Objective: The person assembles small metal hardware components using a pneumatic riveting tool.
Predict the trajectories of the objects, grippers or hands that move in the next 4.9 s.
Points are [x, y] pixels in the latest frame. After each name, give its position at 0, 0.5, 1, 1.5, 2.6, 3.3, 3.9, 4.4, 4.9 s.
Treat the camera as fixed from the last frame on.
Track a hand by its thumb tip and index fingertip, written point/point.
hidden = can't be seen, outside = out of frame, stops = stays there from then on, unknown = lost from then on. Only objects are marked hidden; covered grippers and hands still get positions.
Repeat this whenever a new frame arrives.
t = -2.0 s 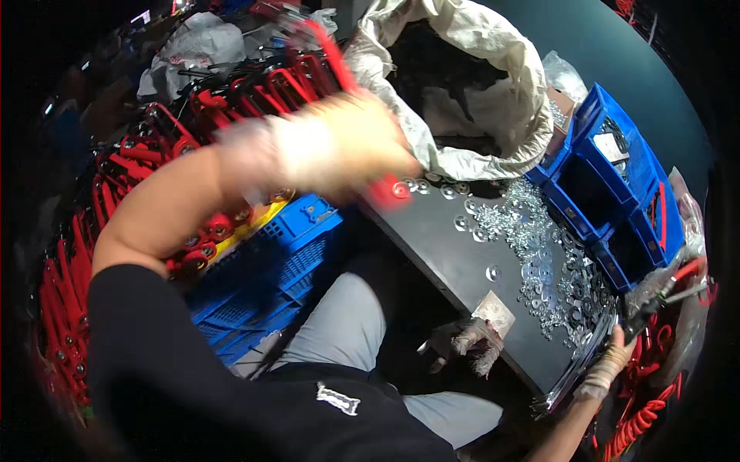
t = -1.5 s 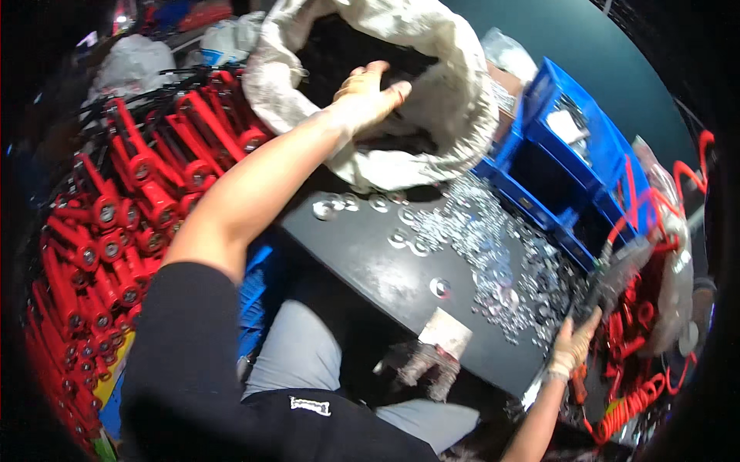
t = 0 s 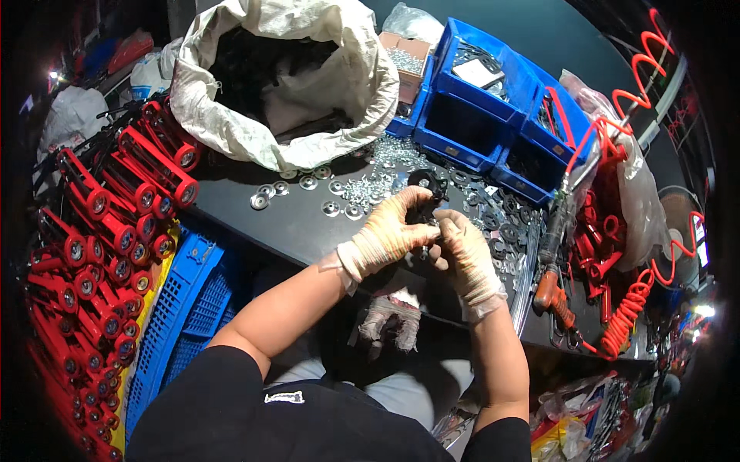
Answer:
black caulking gun handle: [423, 206] [417, 228] [445, 212] [407, 191] [442, 223] [405, 232] [402, 229] [381, 283] [401, 344]
metal plunger rod: hidden hidden hidden hidden hidden [526, 301] [471, 268] [452, 331] hidden
small metal release plate: hidden hidden hidden hidden [447, 234] [417, 224] [418, 228] [395, 273] hidden
left hand: [441, 234]/[436, 199] [431, 222]/[425, 206] [440, 237]/[441, 219] [411, 220]/[409, 203] [438, 259]/[435, 220] [416, 258]/[416, 218] [418, 253]/[424, 216] [382, 328]/[417, 298] [422, 323]/[446, 311]
right hand: [443, 220]/[436, 216] [447, 228]/[447, 233] [463, 234]/[458, 232] [480, 196]/[484, 195] [516, 283]/[529, 274] [533, 275]/[537, 278] [515, 322]/[518, 300] [465, 246]/[455, 228] [467, 313]/[467, 304]

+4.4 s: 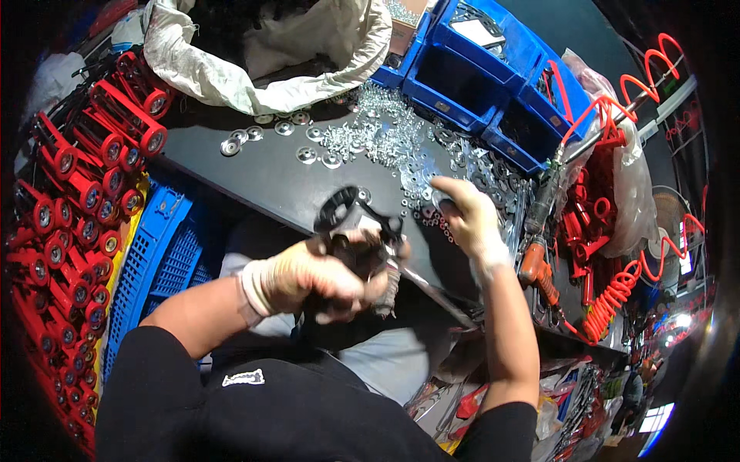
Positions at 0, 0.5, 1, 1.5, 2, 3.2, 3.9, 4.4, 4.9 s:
black caulking gun handle: [353, 231] [376, 308] [314, 368] [324, 343] [355, 302] [355, 302] [356, 309] [360, 312] [346, 340]
red caulking gun frame: hidden hidden hidden hidden hidden hidden hidden [575, 241] [509, 271]
black plastic ring: hidden hidden hidden hidden hidden [448, 243] [366, 293] [374, 286] hidden
left hand: [354, 288]/[395, 255] [400, 284]/[426, 272] [360, 343]/[343, 361] [347, 313]/[351, 327] [353, 111]/[352, 109] [400, 222]/[420, 205] [373, 315]/[377, 283] [386, 299]/[385, 246] [386, 319]/[389, 267]
right hand: [447, 204]/[437, 183] [451, 275]/[450, 266] [368, 365]/[362, 334] [334, 399]/[334, 371] [390, 363]/[354, 337] [451, 239]/[452, 225] [492, 224]/[496, 201] [582, 240]/[574, 239] [399, 336]/[377, 309]

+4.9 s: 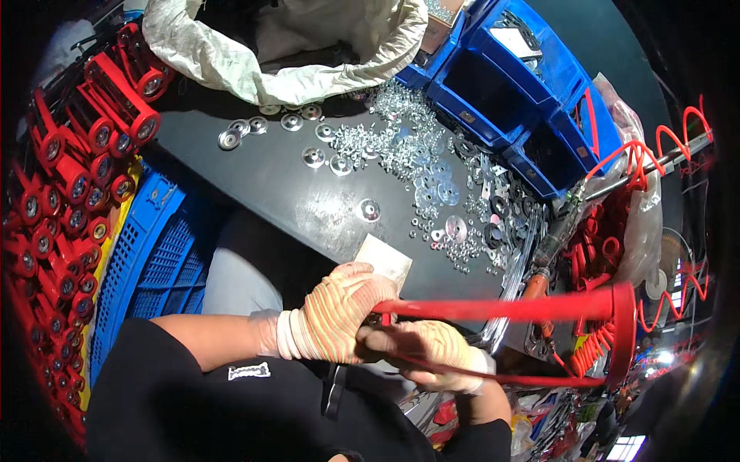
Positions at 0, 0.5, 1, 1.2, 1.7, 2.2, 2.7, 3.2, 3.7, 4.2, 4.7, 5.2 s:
orange pistol-grip pneumatic screwdriver: [536, 290] [536, 290] [536, 290] [536, 290] [536, 290] [532, 288] [557, 293] [508, 341] [487, 345] [489, 364] [534, 360] [525, 322]
black caulking gun handle: [340, 367] [342, 363] [341, 362] [340, 363] [342, 363] [341, 361] [346, 347] [346, 347] [346, 347] [341, 364] [336, 363] [344, 347]
red caulking gun frame: [520, 329] [518, 339] [511, 336] [507, 341] [513, 325] [501, 336] [503, 336] [503, 336] [503, 336] [512, 341] [507, 347] [504, 316]
perforated silver disc: hidden hidden hidden hidden [387, 320] [376, 319] [376, 319] [376, 319] [376, 319] [379, 324] [368, 318] [373, 319]
left hand: [383, 348]/[395, 299] [386, 331]/[396, 296] [384, 327]/[396, 295] [384, 332]/[392, 301] [387, 342]/[398, 288] [357, 354]/[389, 275] [371, 174]/[373, 168] [366, 181]/[368, 180] [410, 204]/[421, 221] [363, 359]/[376, 325] [359, 346]/[374, 324] [368, 164]/[368, 164]
right hand: [394, 364]/[376, 339] [452, 195]/[456, 187] [455, 201]/[455, 189] [456, 194]/[459, 188] [402, 308]/[413, 286] [528, 301]/[539, 291] [537, 313]/[551, 299] [458, 358]/[440, 345] [453, 357]/[433, 342] [496, 390]/[477, 378] [633, 405]/[624, 401] [533, 352]/[515, 338]

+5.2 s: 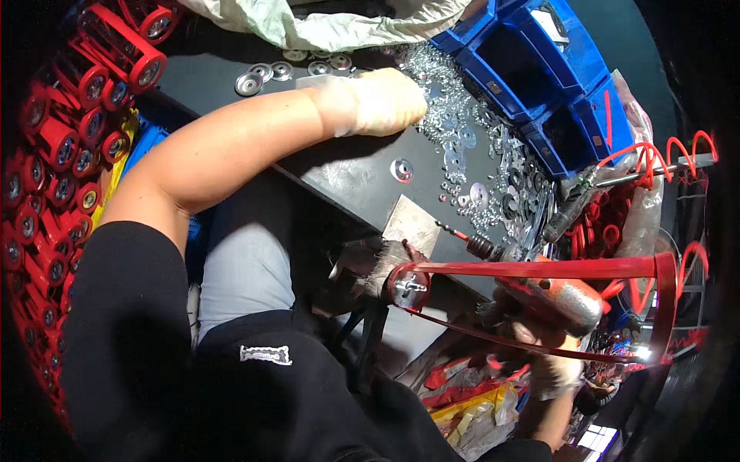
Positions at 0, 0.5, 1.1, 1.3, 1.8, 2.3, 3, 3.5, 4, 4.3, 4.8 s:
orange pistol-grip pneumatic screwdriver: [553, 298] [530, 298] [529, 321] [533, 319] [532, 321] [547, 341] [577, 343] [573, 347] [558, 294] [543, 277] [543, 277]
black caulking gun handle: [376, 318] [376, 318] [376, 318] [376, 318] [376, 318] [372, 342] [371, 344] [369, 346] [326, 340] [275, 298] [377, 269]
metal plunger rod: hidden hidden hidden hidden hidden hidden hidden hidden hidden [406, 312] [371, 169]
red caulking gun frame: [543, 295] [543, 295] [543, 295] [543, 295] [543, 295] [549, 309] [547, 315] [546, 320] [492, 146] [50, 140] [341, 81]
left hand: [397, 122]/[396, 122] [446, 133]/[454, 129] [472, 170]/[481, 184] [466, 170]/[479, 185] [489, 181]/[490, 197] [419, 311]/[445, 263] [420, 301]/[438, 266] [422, 312]/[439, 268] [388, 351]/[444, 302] [222, 261]/[285, 86] [261, 72]/[257, 69]
right hand: [553, 328]/[534, 312] [506, 312]/[481, 278] [496, 323]/[469, 293] [494, 323]/[472, 291] [481, 337]/[471, 298] [528, 343]/[523, 331] [560, 333]/[556, 317] [558, 335]/[555, 316] [555, 317]/[558, 295] [457, 345]/[460, 325] [427, 319]/[415, 308]

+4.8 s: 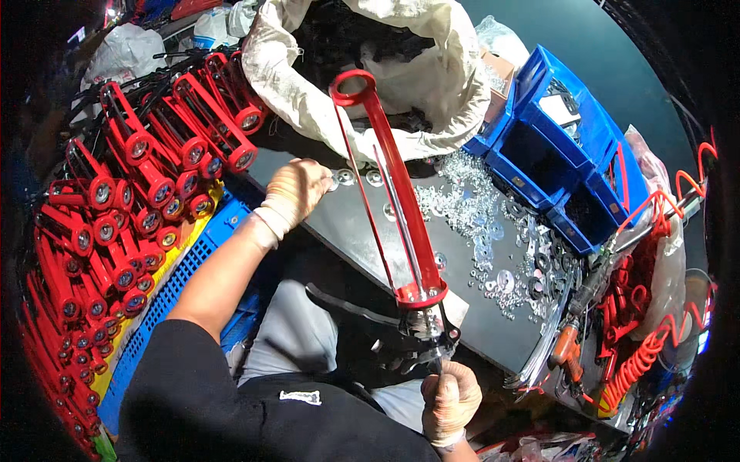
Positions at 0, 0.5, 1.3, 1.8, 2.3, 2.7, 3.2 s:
black straight pneumatic driver: [587, 283] [587, 283] [597, 275] [580, 307] [590, 350] [603, 284] [627, 267]
black caulking gun handle: [410, 337] [428, 368] hidden hidden hidden hidden hidden
metal plunger rod: [410, 260] [423, 296] hidden hidden hidden hidden hidden
red caulking gun frame: [390, 191] [410, 235] [472, 365] [473, 374] [468, 363] [350, 218] hidden
round silver plunger washer: hidden [389, 159] [487, 366] [488, 373] [481, 363] hidden hidden
left hand: [330, 178]/[328, 175] [393, 154]/[395, 157] [464, 393]/[484, 359] [464, 391]/[483, 353] [459, 384]/[475, 349] [401, 337]/[423, 321] [261, 91]/[284, 53]
right hand: [448, 378]/[440, 371] [441, 407]/[447, 393] [574, 290]/[585, 283] [553, 292]/[567, 285] [603, 362]/[584, 309] [582, 309]/[601, 299] [613, 359]/[612, 310]

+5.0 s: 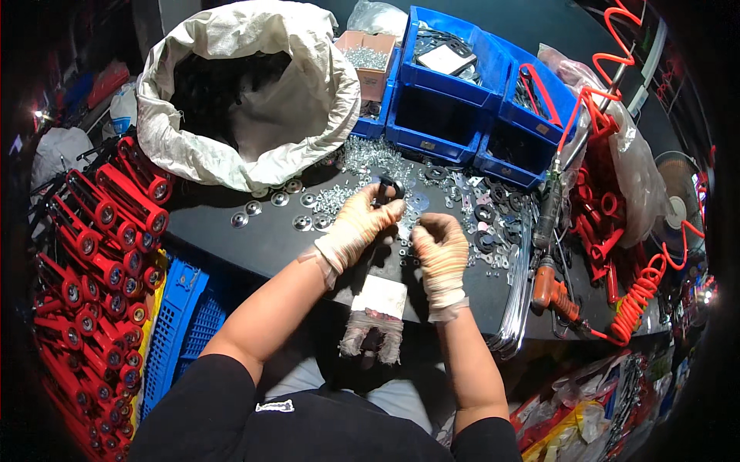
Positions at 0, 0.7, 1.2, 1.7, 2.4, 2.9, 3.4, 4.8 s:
black caulking gun handle: [384, 210] [364, 216] [382, 212] [391, 224] [405, 188] [415, 203] [357, 219] [370, 220]
small metal release plate: hidden hidden hidden [416, 245] hidden hidden hidden [409, 263]
left hand: [402, 206]/[396, 200] [384, 243]/[383, 225] [393, 230]/[397, 216] [400, 240]/[404, 225] [418, 213]/[412, 197] [417, 216]/[418, 200] [369, 186]/[365, 176] [382, 232]/[383, 222]
right hand: [414, 227]/[420, 218] [485, 232]/[484, 221] [494, 226]/[499, 228] [422, 246]/[417, 213] [510, 276]/[521, 271] [431, 220]/[428, 219] [445, 226]/[450, 218] [404, 250]/[416, 211]

